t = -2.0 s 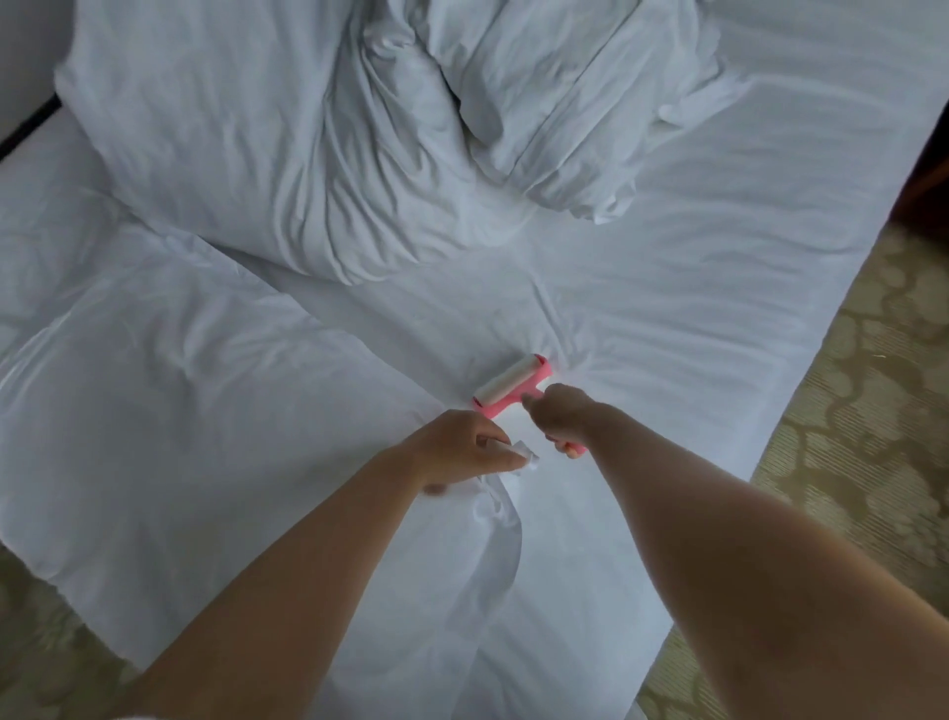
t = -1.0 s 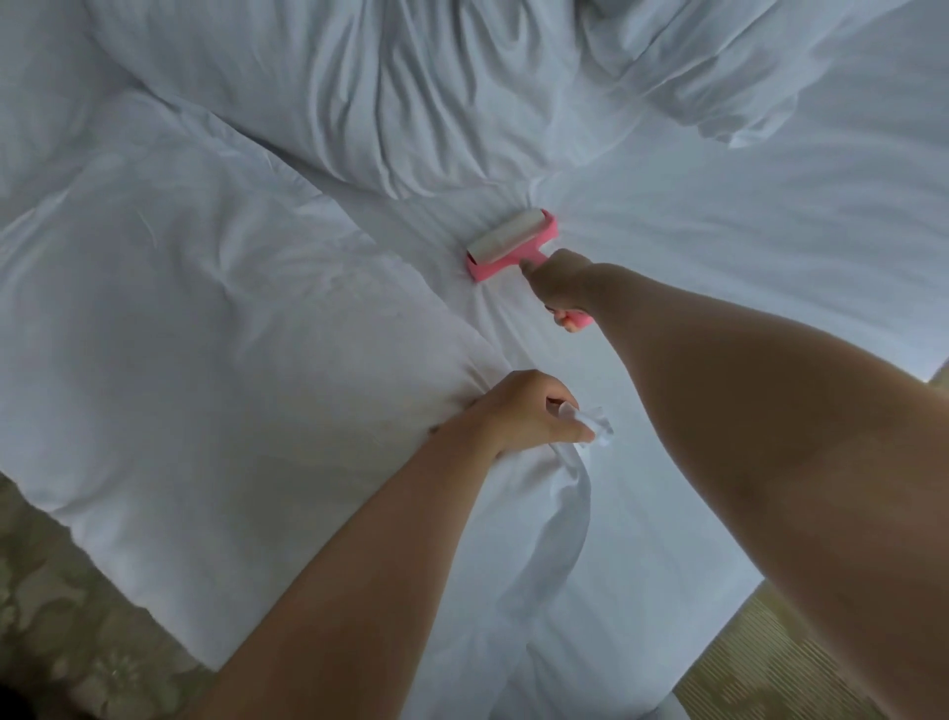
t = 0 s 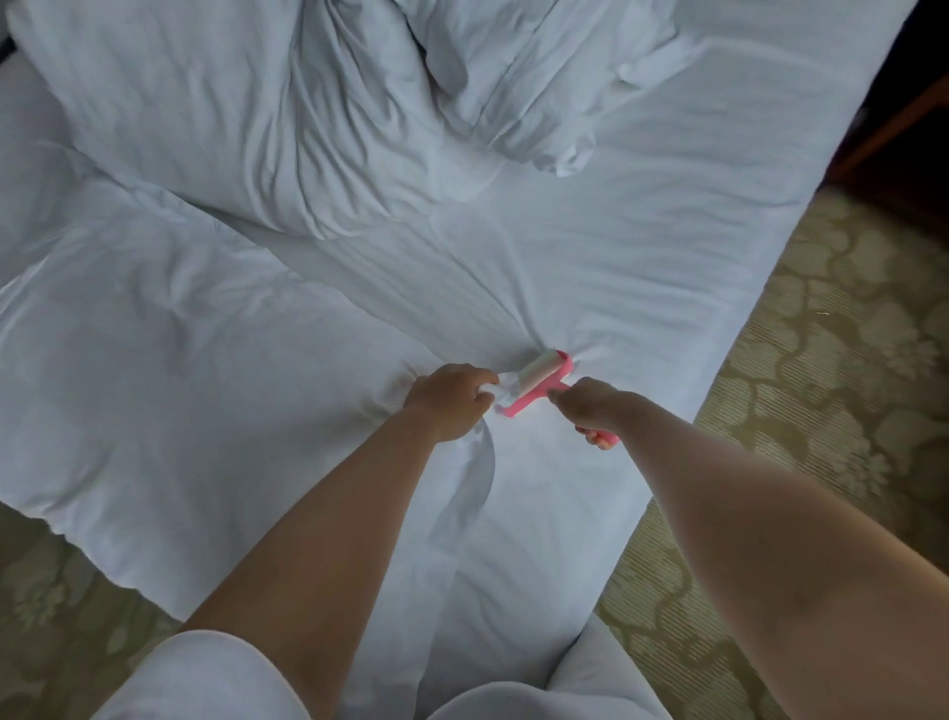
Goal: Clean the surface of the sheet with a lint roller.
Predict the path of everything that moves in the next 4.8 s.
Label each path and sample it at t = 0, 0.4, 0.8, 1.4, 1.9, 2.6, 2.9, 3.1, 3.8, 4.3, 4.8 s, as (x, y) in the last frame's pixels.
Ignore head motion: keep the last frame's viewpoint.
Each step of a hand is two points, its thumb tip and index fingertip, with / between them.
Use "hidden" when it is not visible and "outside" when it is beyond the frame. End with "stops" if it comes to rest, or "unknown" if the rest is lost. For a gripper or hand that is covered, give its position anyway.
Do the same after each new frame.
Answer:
pink lint roller: (538, 386) (597, 430) (623, 489) (756, 445) (916, 372) outside outside outside outside outside outside
white pillow: (215, 416) (212, 438) (196, 461) (215, 391) (215, 391) (215, 391) hidden hidden hidden hidden hidden
left hand: (487, 387)/(493, 376) (477, 401)/(500, 375) (477, 455)/(498, 426) (668, 425)/(658, 424) (796, 353)/(760, 358) (837, 137)/(802, 160) (913, 35)/(872, 67) outside/(919, 17) outside outside outside
right hand: (556, 389)/(575, 415) (609, 440)/(627, 475) (641, 507)/(646, 557) (772, 459)/(771, 512) outside/(919, 432) outside outside outside outside outside outside

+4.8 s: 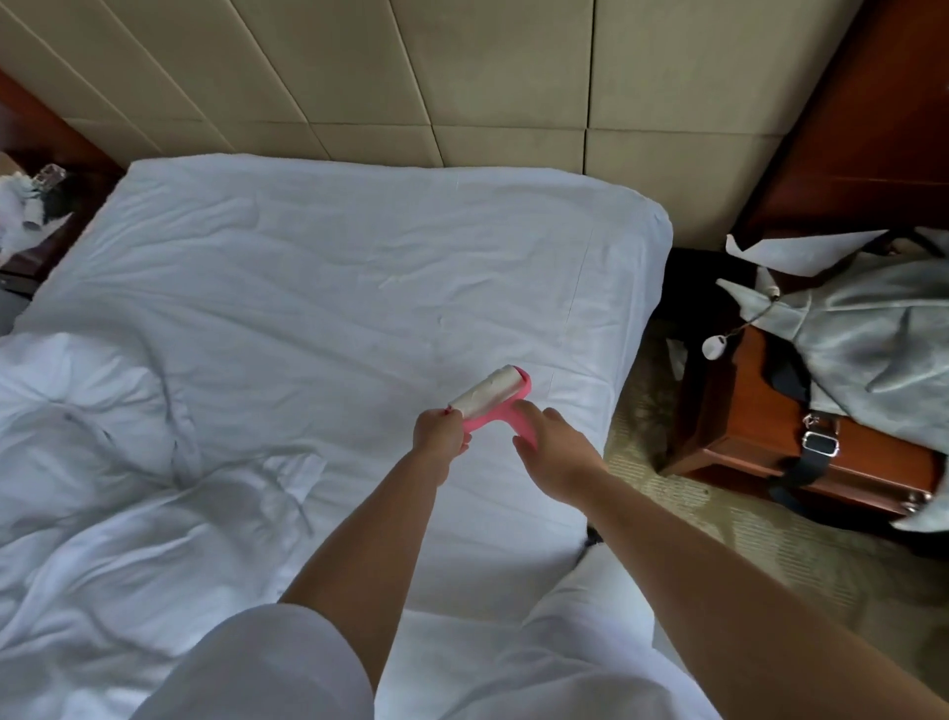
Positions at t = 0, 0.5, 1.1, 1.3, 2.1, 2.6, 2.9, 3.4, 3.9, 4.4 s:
pink lint roller: (494, 401) (466, 384) (425, 350) (422, 352) (410, 336) (383, 280) (385, 286) (410, 347) (423, 391) (412, 349)
left hand: (451, 416)/(457, 417) (432, 394)/(439, 403) (398, 357)/(405, 364) (395, 359)/(403, 363) (374, 358)/(365, 338) (363, 335)/(354, 323) (362, 332)/(353, 317) (373, 363)/(360, 344) (385, 393)/(373, 370) (371, 370)/(361, 351)
right hand: (517, 431)/(505, 401) (483, 402)/(480, 383) (438, 374)/(439, 346) (435, 377)/(440, 346) (422, 350)/(425, 324) (396, 297)/(397, 274) (399, 306)/(399, 277) (426, 382)/(425, 337) (449, 434)/(442, 378) (439, 387)/(429, 341)

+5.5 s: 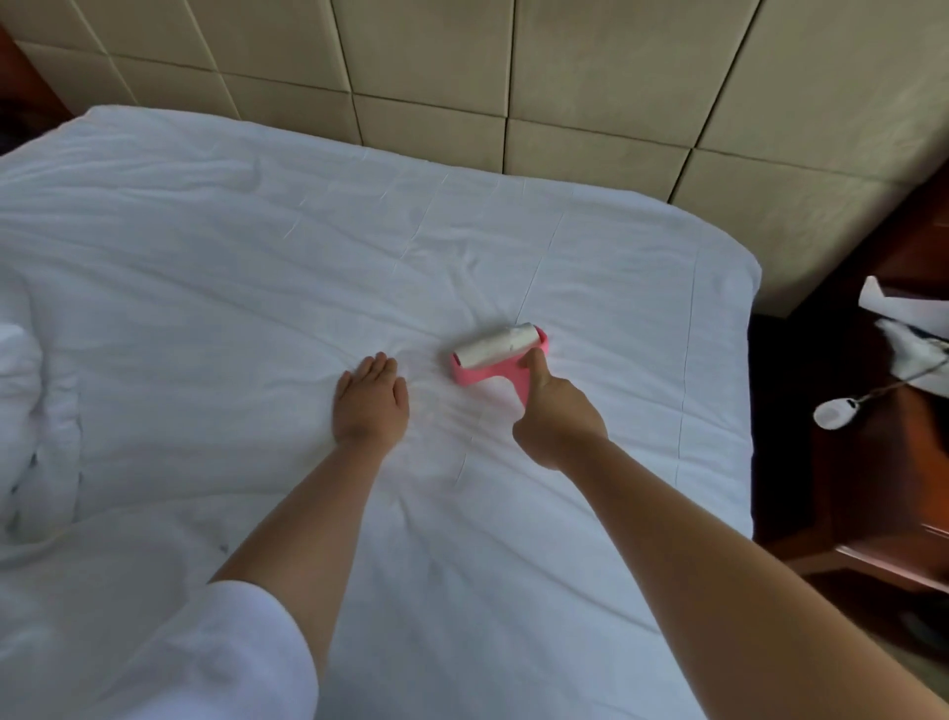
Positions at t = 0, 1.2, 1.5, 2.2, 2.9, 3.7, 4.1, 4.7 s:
pink lint roller: (500, 358) (396, 283) (421, 323) (484, 432) (493, 443) (484, 487) (456, 554) (413, 448)
left hand: (393, 377)/(388, 355) (352, 360)/(334, 345) (367, 377)/(353, 356) (408, 471)/(388, 436) (456, 538)/(453, 526) (313, 543)/(350, 477) (301, 527)/(339, 469) (310, 503)/(334, 464)
right hand: (534, 416)/(523, 340) (433, 330)/(421, 279) (458, 372)/(448, 306) (540, 511)/(520, 425) (551, 524)/(526, 445) (535, 598)/(517, 512) (514, 669)/(476, 581) (465, 526)/(436, 448)

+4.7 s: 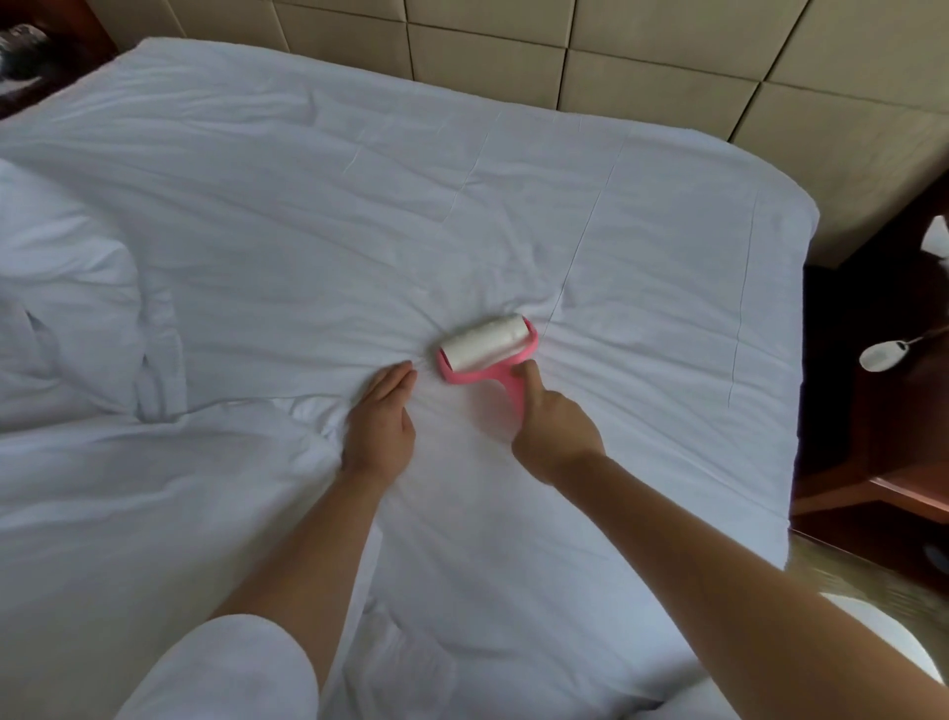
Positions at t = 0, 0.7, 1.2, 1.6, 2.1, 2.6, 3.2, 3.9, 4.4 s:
pink lint roller: (491, 355) (493, 438) (513, 449) (565, 408) (526, 338) (585, 415) (563, 369) (565, 373) (614, 367)
left hand: (392, 405)/(407, 377) (384, 407)/(407, 378) (386, 396)/(407, 372) (443, 391)/(450, 358) (457, 375)/(447, 340) (451, 369)/(446, 324) (457, 369)/(452, 327) (455, 365)/(454, 327) (500, 380)/(492, 340)
right hand: (538, 425)/(511, 357) (556, 508)/(521, 439) (589, 520)/(560, 457) (615, 494)/(599, 443) (543, 402)/(558, 367) (613, 455)/(638, 474) (588, 398)/(609, 417) (589, 407)/(606, 421) (643, 408)/(647, 384)

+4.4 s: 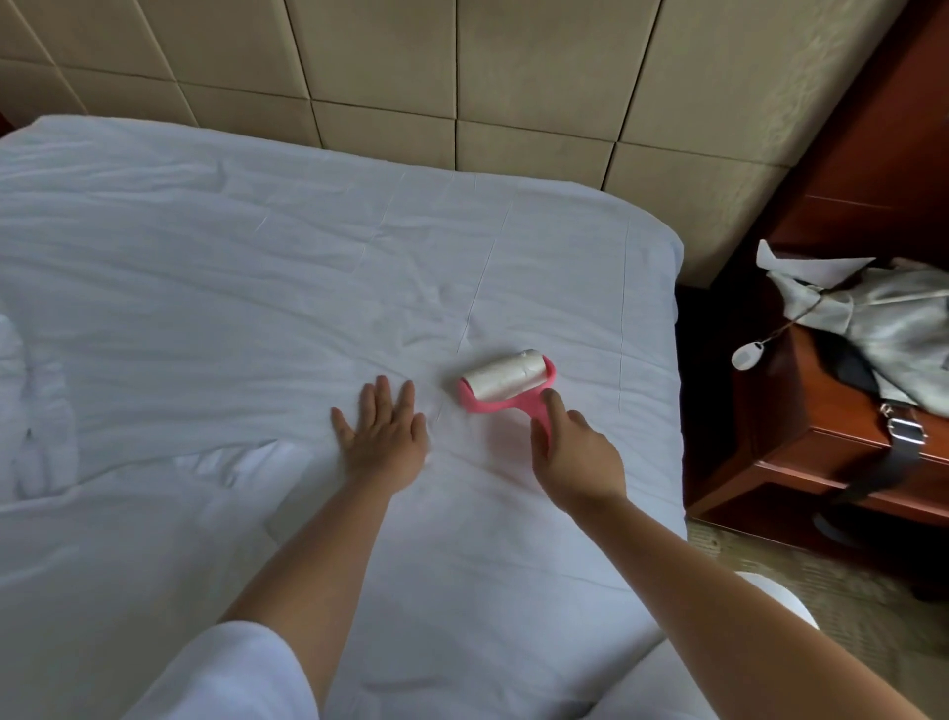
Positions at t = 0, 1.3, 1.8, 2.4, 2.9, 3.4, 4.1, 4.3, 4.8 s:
pink lint roller: (509, 386) (466, 269) (441, 227) (452, 235) (439, 226) (478, 254) (537, 255) (523, 222) (514, 202)
left hand: (413, 412)/(404, 376) (414, 286)/(397, 274) (408, 282)/(392, 266) (406, 278)/(388, 263) (405, 278)/(387, 262) (403, 269)/(388, 250) (470, 271)/(464, 248) (472, 252)/(466, 234) (470, 233)/(464, 216)
right hand: (536, 419)/(541, 398) (476, 320)/(475, 287) (458, 255)/(450, 228) (472, 258)/(463, 238) (458, 248)/(452, 232) (497, 279)/(495, 261) (543, 277)/(549, 263) (529, 242)/(534, 231) (518, 224)/(522, 216)

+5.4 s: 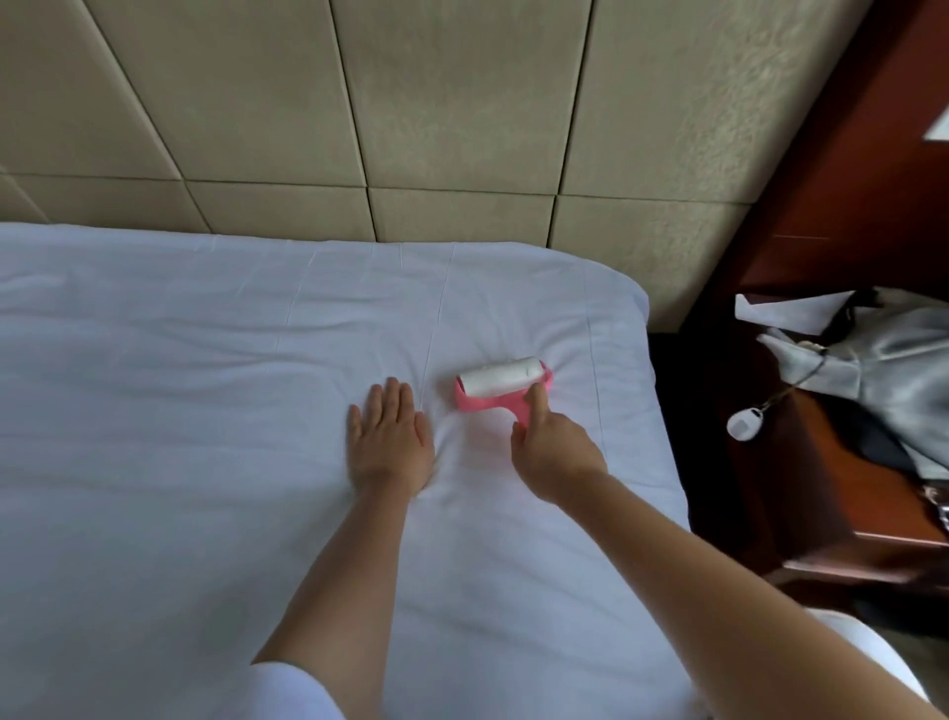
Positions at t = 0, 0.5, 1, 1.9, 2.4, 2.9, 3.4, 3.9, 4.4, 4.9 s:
pink lint roller: (504, 387) (527, 389) (490, 291) (522, 360) (566, 440) (578, 421) (541, 323) (526, 285) (566, 362) (611, 456)
left hand: (414, 410)/(397, 378) (430, 409)/(416, 376) (428, 353)/(415, 324) (434, 382)/(419, 352) (460, 456)/(445, 417) (479, 441)/(465, 402) (473, 364)/(454, 334) (465, 339)/(448, 311) (483, 386)/(464, 356) (524, 462)/(502, 421)
right hand: (518, 417)/(527, 377) (537, 414)/(546, 387) (500, 319)/(504, 299) (541, 409)/(538, 369) (590, 484)/(596, 425) (592, 461)/(599, 414) (555, 366)/(555, 334) (540, 321)/(544, 287) (586, 409)/(582, 371) (635, 512)/(639, 456)

